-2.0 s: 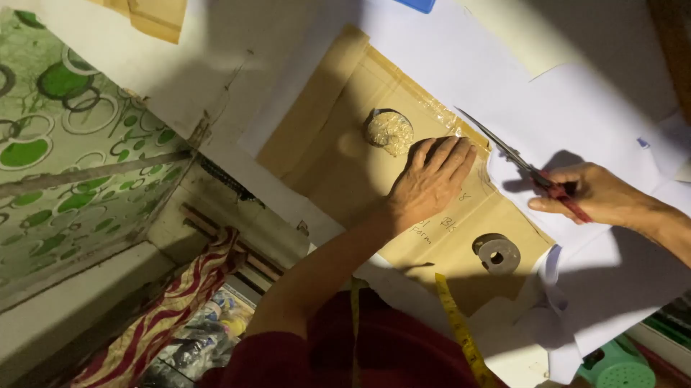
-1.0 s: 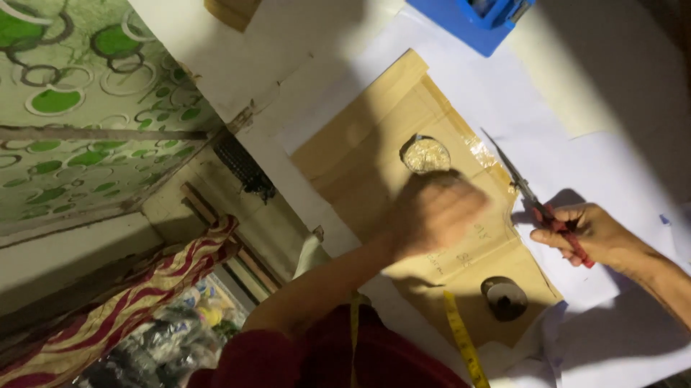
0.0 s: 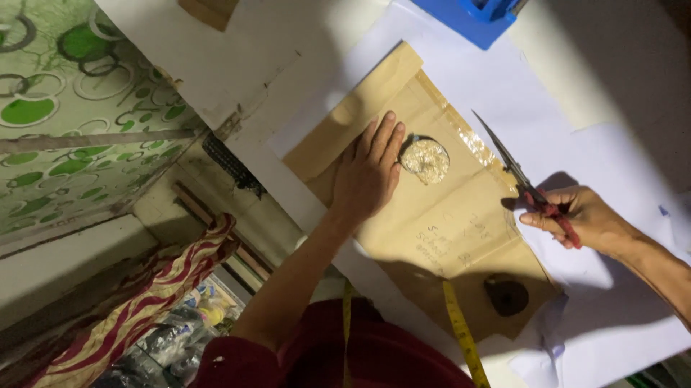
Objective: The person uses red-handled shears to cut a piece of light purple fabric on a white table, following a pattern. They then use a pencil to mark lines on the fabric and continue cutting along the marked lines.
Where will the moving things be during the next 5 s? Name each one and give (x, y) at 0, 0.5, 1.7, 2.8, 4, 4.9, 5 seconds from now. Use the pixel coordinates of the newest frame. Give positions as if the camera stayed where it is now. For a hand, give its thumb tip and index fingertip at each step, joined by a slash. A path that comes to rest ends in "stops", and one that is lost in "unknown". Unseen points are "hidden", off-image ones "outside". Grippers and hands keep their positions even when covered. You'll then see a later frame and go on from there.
red-handled shears: (527, 185) (514, 169) (495, 139) (476, 110) (475, 32) (365, 252) (315, 247)
blue tape dispenser: (473, 17) (473, 17) (473, 17) (473, 17) outside hidden hidden
left hand: (395, 163)/(401, 125) (394, 163)/(399, 125) (396, 163)/(399, 124) (397, 163)/(396, 120) (396, 167)/(397, 125) (277, 109)/(267, 114) (281, 116)/(269, 124)
right hand: (525, 223)/(525, 221) (513, 207)/(501, 187) (491, 177)/(486, 169) (467, 144)/(468, 142) (478, 73)/(495, 64) (346, 289)/(349, 285) (294, 275)/(304, 295)

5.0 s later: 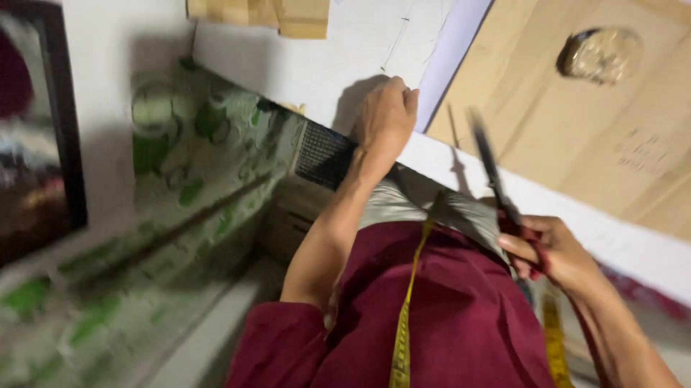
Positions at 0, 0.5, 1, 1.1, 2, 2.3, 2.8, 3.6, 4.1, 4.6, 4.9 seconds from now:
red-handled shears: (505, 205) (435, 233) (411, 212) (415, 207) (404, 213) (407, 236) (428, 231) (404, 200) (402, 200) stops
light purple fabric: (448, 59) (448, 59) (439, 69) (439, 71) (419, 113) (419, 113) (419, 113) (419, 113) (419, 113) (473, 29) (474, 9)
brown paper pattern: (583, 113) (583, 113) (583, 113) (583, 113) (583, 113) (583, 113) (583, 113) (583, 113) (583, 113) (583, 113) (506, 87)
left hand: (414, 91)/(404, 105) (391, 102)/(390, 101) (397, 115)/(401, 140) (400, 97)/(406, 129) (415, 89)/(412, 69) (490, 87)/(523, 44) (462, 109)/(505, 44) (436, 120)/(501, 60) (442, 117)/(503, 56) (430, 133)/(423, 136) (429, 101)/(425, 115)
right hand: (497, 240)/(517, 256) (415, 262)/(428, 286) (392, 236)/(401, 252) (392, 239)/(398, 254) (383, 235)/(404, 254) (383, 258)/(408, 276) (398, 259)/(408, 277) (374, 237)/(397, 233) (373, 236)/(377, 250) (364, 224)/(370, 249) (368, 228)/(372, 248)

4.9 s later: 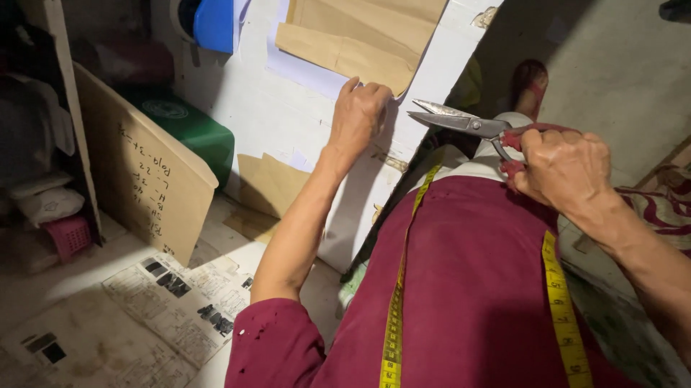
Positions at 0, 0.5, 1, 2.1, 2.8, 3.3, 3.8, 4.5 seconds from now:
red-handled shears: (480, 126) (466, 122) (453, 110) (450, 112) (439, 106) (430, 101) (429, 104) (427, 107)
light purple fabric: (315, 75) (309, 76) (309, 74) (312, 74) (369, 100) (364, 93) stops
brown paper pattern: (362, 38) (357, 38) (354, 30) (399, 17) (396, 21) (400, 8) (399, 13) (400, 17)
left hand: (369, 104)/(380, 107) (365, 108)/(376, 108) (378, 78)/(385, 84) (397, 67)/(392, 22) (358, 55)/(376, 44) (341, 62)/(337, 46) (341, 63)/(335, 46) (341, 108)/(351, 36)
right hand: (518, 163)/(545, 162) (515, 162)/(527, 153) (492, 147)/(510, 134) (484, 147)/(507, 134) (462, 145)/(484, 125) (445, 139)/(467, 117) (454, 142)/(471, 116) (437, 154)/(470, 108)

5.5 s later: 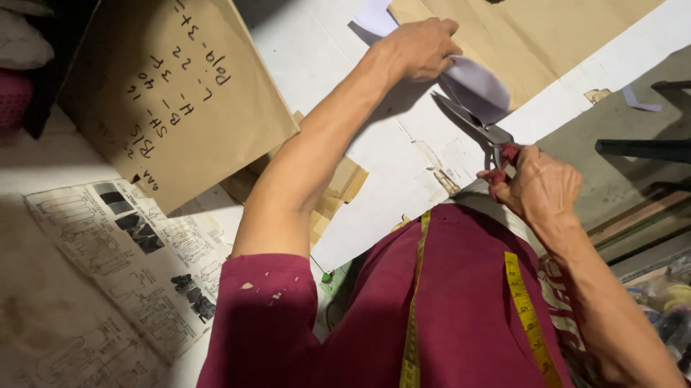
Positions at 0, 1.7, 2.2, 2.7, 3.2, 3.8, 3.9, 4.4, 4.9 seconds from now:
red-handled shears: (488, 131) (465, 108) (467, 106) (454, 90) (461, 117) stops
light purple fabric: (473, 84) hidden hidden (499, 50) (486, 83) (451, 85) (449, 84) (428, 73) (420, 62)
brown paper pattern: (534, 38) hidden hidden (584, 34) outside outside outside (542, 1) (547, 2)
right hand: (488, 171)/(520, 158) (473, 156)/(497, 140) (473, 155)/(501, 136) (456, 127)/(491, 116) (460, 133)/(481, 127) (457, 140)/(482, 138) (461, 142)/(484, 140) (467, 139)/(492, 147) (461, 127)/(487, 133)

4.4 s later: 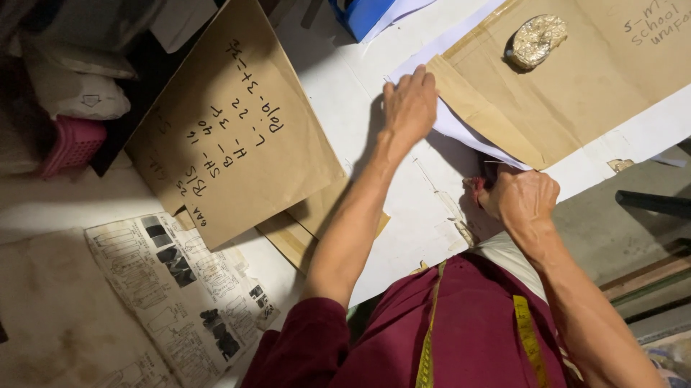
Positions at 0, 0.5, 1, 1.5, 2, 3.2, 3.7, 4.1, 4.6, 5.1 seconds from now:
red-handled shears: (484, 172) (484, 169) (487, 162) (489, 172) (482, 159) (481, 179) (483, 175) (482, 183) (469, 149) (468, 147)
light purple fabric: (453, 127) (446, 117) (477, 114) (464, 123) (465, 110) (462, 134) (448, 126) (454, 127) (476, 114) (481, 117)
left hand: (436, 89)/(431, 80) (381, 106)/(430, 70) (399, 68)/(428, 66) (417, 54)/(434, 63) (431, 54)/(452, 63) (432, 69)/(437, 84) (398, 93)/(443, 85) (399, 83)/(414, 92) (409, 70)/(429, 73) (416, 65)/(433, 72)
right hand: (488, 192)/(513, 202) (483, 179)/(508, 187) (482, 186)/(510, 181) (493, 191)/(517, 202) (480, 186)/(514, 198) (469, 186)/(509, 198) (475, 185)/(508, 195) (473, 189)/(507, 195) (475, 185)/(504, 183) (468, 182)/(501, 179)

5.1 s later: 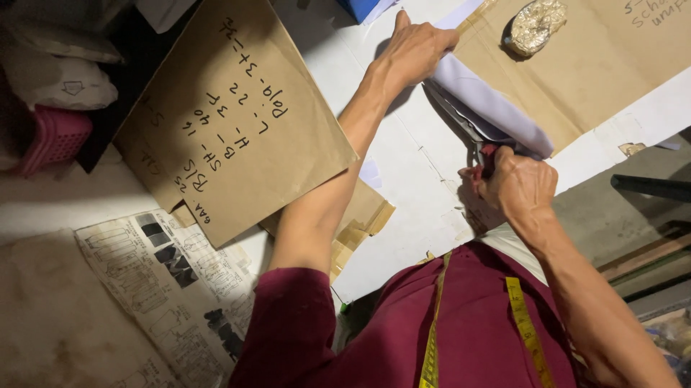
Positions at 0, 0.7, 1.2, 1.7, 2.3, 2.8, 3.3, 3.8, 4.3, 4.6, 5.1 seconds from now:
red-handled shears: (473, 134) (463, 126) (455, 119) (447, 110) (438, 112) (543, 250) (589, 244) (545, 225) (535, 215) (537, 217) (532, 214)
light purple fabric: (488, 102) (493, 98) (503, 97) (507, 97) (505, 104) (464, 146) (480, 165) stops
brown paper pattern: (578, 65) (580, 61) (581, 67) (584, 70) (579, 75) (552, 90) (555, 101) stops
left hand: (419, 48)/(437, 56) (422, 35)/(441, 43) (438, 34)/(446, 44) (448, 36)/(446, 43) (447, 41)/(447, 47) (471, 86)/(452, 71) (481, 140)/(455, 94) (489, 144)/(461, 102) (488, 142)/(460, 101) (486, 141)/(459, 102) (475, 171)/(456, 104)
right hand: (473, 171)/(507, 166) (470, 166)/(497, 152) (460, 156)/(489, 150) (448, 155)/(481, 142) (444, 151)/(455, 149) (537, 287)/(576, 300) (591, 282)/(629, 285) (553, 260)/(585, 262) (546, 254)/(584, 256) (545, 256)/(584, 259) (541, 252)/(575, 252)

